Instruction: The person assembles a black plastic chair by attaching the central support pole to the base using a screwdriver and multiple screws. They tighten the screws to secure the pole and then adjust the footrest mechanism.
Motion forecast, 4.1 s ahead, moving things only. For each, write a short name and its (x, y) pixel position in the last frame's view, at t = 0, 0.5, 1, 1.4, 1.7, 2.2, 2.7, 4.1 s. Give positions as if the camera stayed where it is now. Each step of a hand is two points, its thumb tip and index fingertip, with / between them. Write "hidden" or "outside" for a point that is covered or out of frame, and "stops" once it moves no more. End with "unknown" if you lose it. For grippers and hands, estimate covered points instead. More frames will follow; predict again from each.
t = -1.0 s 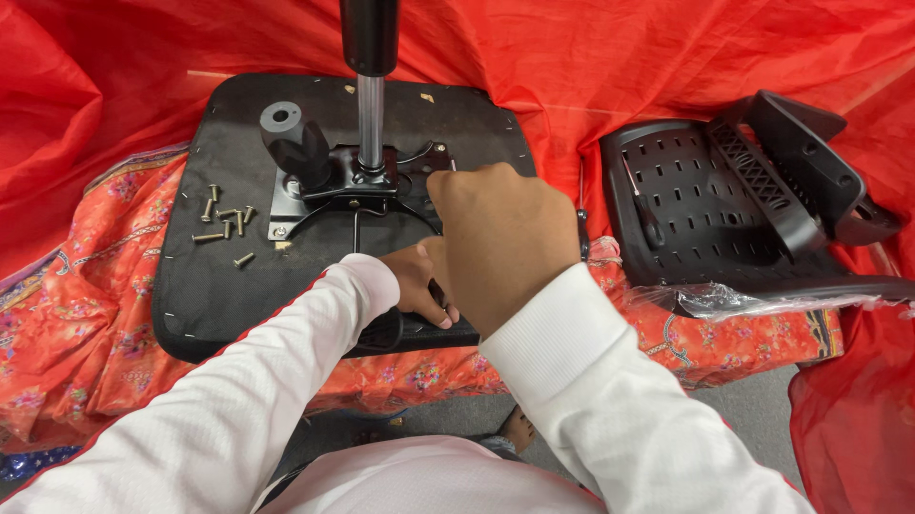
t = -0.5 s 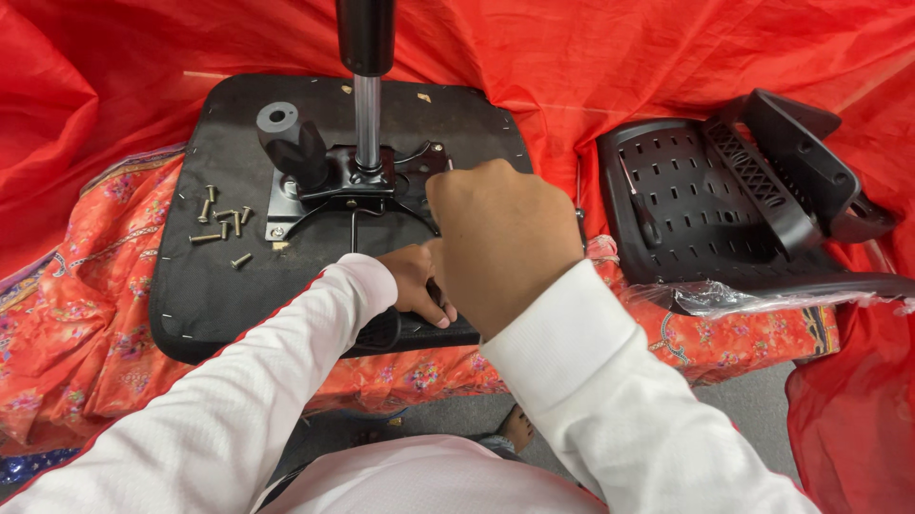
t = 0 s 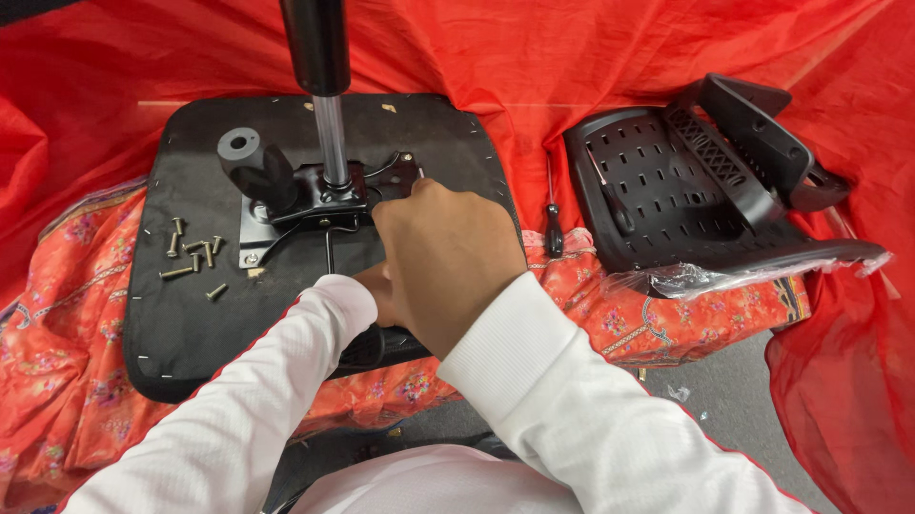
right hand: (375, 272)/(412, 246) (399, 253)/(444, 242) (389, 249)/(430, 242) (379, 246)/(419, 234) (375, 258)/(415, 215) (386, 253)/(412, 214) (407, 249)/(431, 214) (399, 247)/(445, 230)

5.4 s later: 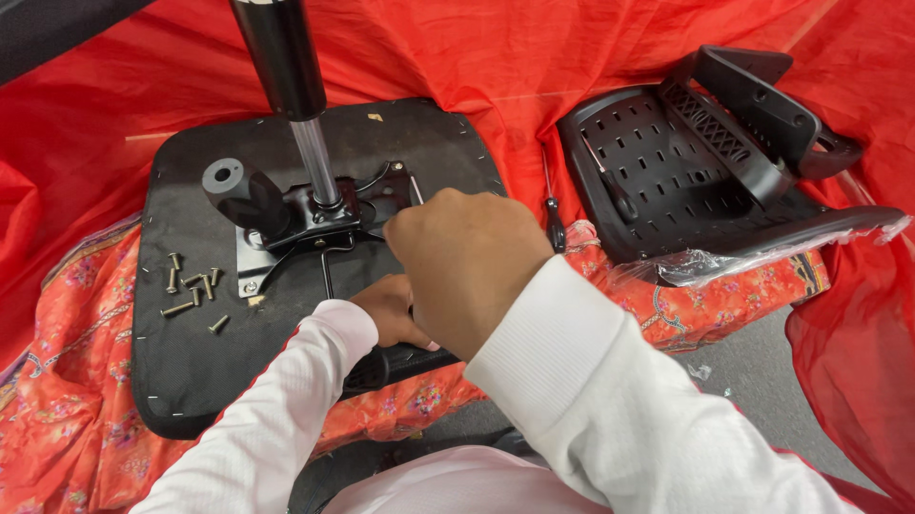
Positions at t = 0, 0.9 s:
right hand: (420, 292)/(431, 256) (414, 285)/(412, 261)

